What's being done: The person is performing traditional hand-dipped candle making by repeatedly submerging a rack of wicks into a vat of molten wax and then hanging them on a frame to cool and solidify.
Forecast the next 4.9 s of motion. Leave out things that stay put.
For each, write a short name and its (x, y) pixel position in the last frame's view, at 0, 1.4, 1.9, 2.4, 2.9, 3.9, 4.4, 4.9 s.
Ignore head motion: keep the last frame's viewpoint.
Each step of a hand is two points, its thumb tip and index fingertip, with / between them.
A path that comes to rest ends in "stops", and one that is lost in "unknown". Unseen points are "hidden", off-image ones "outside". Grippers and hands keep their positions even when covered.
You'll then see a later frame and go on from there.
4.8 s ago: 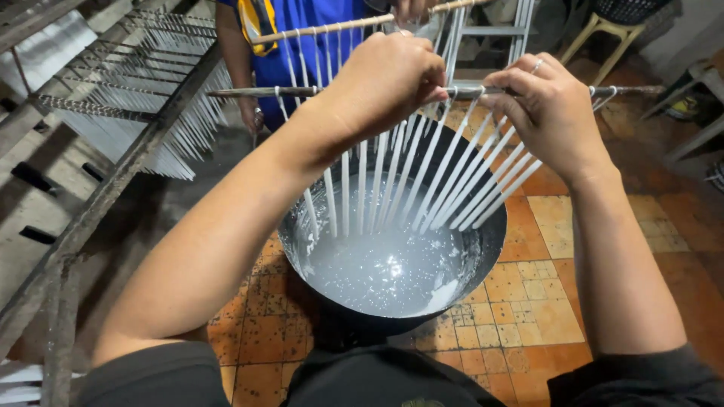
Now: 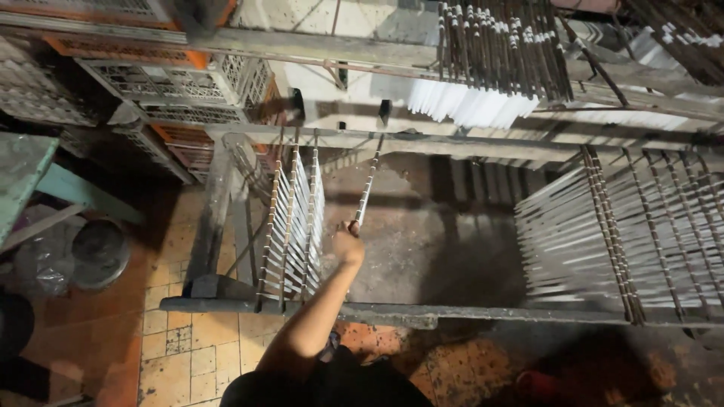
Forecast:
wooden rod with hanging white candles: (362, 213) (334, 221) (336, 223) (336, 223) hidden hidden hidden hidden
wooden rod with hanging white candles: hidden hidden hidden hidden (611, 214) (588, 222) (628, 240) outside
left hand: (355, 224)/(353, 230) (337, 235)/(332, 233) (316, 235)/(317, 225) (442, 306)/(450, 308) (592, 265)/(591, 264) (578, 250)/(573, 247) (639, 236)/(635, 235) outside

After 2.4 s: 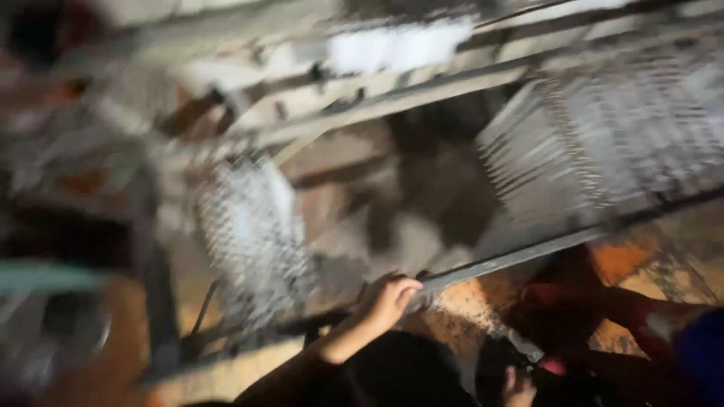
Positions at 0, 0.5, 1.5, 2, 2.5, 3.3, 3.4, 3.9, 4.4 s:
wooden rod with hanging white candles: hidden (562, 125) (540, 140) (574, 176) outside hidden hidden hidden hidden
left hand: (411, 286)/(420, 285) (554, 184)/(552, 184) (538, 171)/(532, 169) (587, 162)/(582, 163) outside unknown
right hand: (519, 362)/(528, 360) (584, 208)/(612, 188) (580, 210)/(610, 191) (522, 308)/(554, 291) unknown

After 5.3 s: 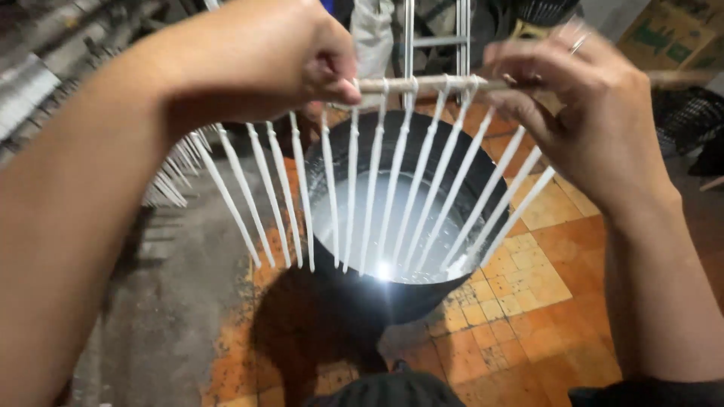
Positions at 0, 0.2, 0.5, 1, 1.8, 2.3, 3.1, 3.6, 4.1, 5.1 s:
wooden rod with hanging white candles: (385, 130) (435, 105) (430, 130) (388, 183) (393, 164) (414, 137) (374, 198) (373, 242) (378, 239) (429, 141)
left hand: (337, 93)/(340, 122) (404, 96)/(394, 98) (407, 121)/(399, 120) (375, 189)/(371, 191) (384, 162)/(378, 164) (398, 132)/(388, 138) (358, 213)/(362, 210) (356, 252)/(362, 249) (361, 252)/(368, 246) (412, 131)/(404, 130)
right hand: (486, 102)/(496, 55) (567, 121)/(588, 82) (447, 241)/(452, 220) (439, 244)/(439, 239) (439, 249)/(437, 247) (445, 246)/(446, 249) (447, 239)/(447, 242) (443, 233)/(442, 234) (444, 239)/(446, 241) (455, 134)/(454, 123)

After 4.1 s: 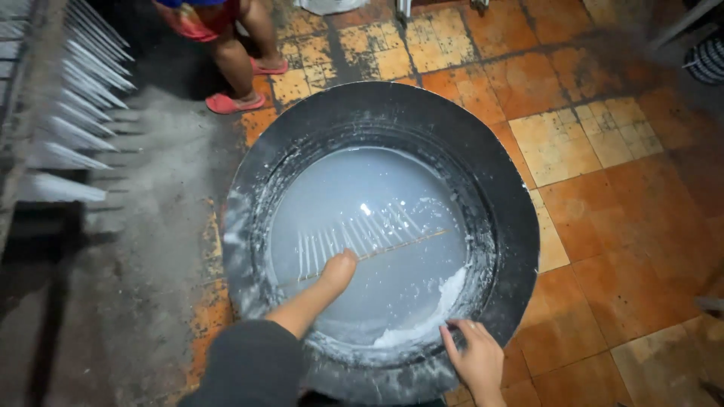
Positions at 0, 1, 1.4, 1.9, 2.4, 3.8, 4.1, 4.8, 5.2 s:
wooden rod with hanging white candles: (360, 246) (435, 312) (477, 374) (461, 375) (470, 388) outside outside outside outside
left hand: (338, 265)/(347, 256) (401, 299)/(384, 301) outside/(394, 359) (397, 392)/(381, 365) outside/(380, 385) outside outside outside outside
right hand: (443, 327)/(446, 322) (491, 294)/(491, 273) (555, 330)/(556, 307) (546, 346)/(549, 323) (427, 379)/(443, 371) (400, 358)/(400, 344) (403, 385)/outside (446, 384)/(462, 358) (409, 319)/(413, 309)

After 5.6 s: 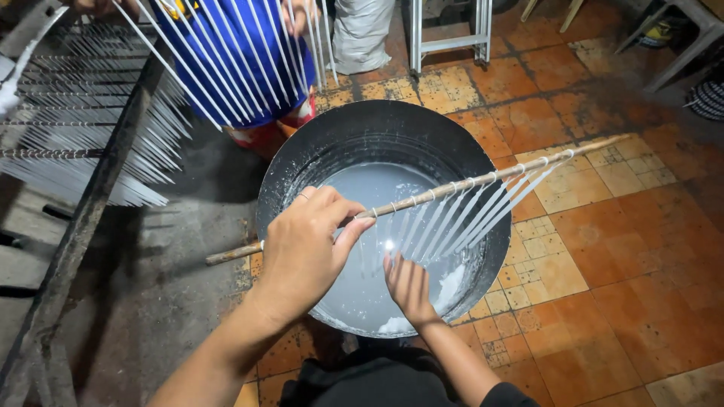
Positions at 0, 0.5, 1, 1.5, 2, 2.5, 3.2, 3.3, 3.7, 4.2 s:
wooden rod with hanging white candles: (421, 210) (422, 201) (421, 205) (414, 213) (416, 204) (413, 197) (414, 198) (414, 199) (423, 206) (428, 205)
left hand: (370, 223)/(360, 218) (367, 214)/(355, 212) (364, 222)/(354, 217) (364, 229)/(355, 224) (362, 218)/(353, 214) (359, 212)/(349, 209) (359, 213)/(349, 210) (360, 213)/(350, 210) (368, 219)/(358, 217) (368, 218)/(360, 215)
right hand: (390, 258)/(404, 253) (402, 294)/(411, 288) (445, 226)/(458, 210) (443, 230)/(441, 225) (430, 289)/(439, 286) (423, 316)/(444, 331) (422, 248)/(426, 232) (422, 246)/(426, 231) (419, 251)/(415, 256) (422, 278)/(421, 286)

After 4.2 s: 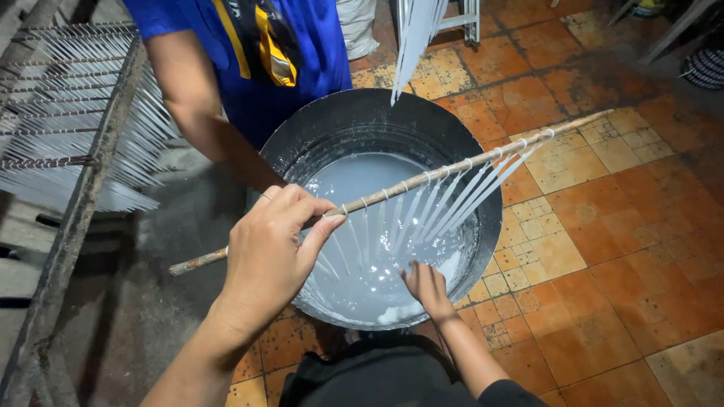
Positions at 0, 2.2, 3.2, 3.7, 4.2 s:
wooden rod with hanging white candles: (402, 200) (403, 213) (383, 218) (376, 213) (378, 213)
left hand: (340, 218)/(331, 215) (352, 224)/(342, 221) (340, 219)/(334, 213) (302, 215)/(301, 205) (274, 201)/(269, 187)
right hand: (412, 270)/(411, 277) (408, 293)/(408, 292) (468, 201)/(461, 188) (476, 194)/(468, 181) (484, 189)/(476, 180)

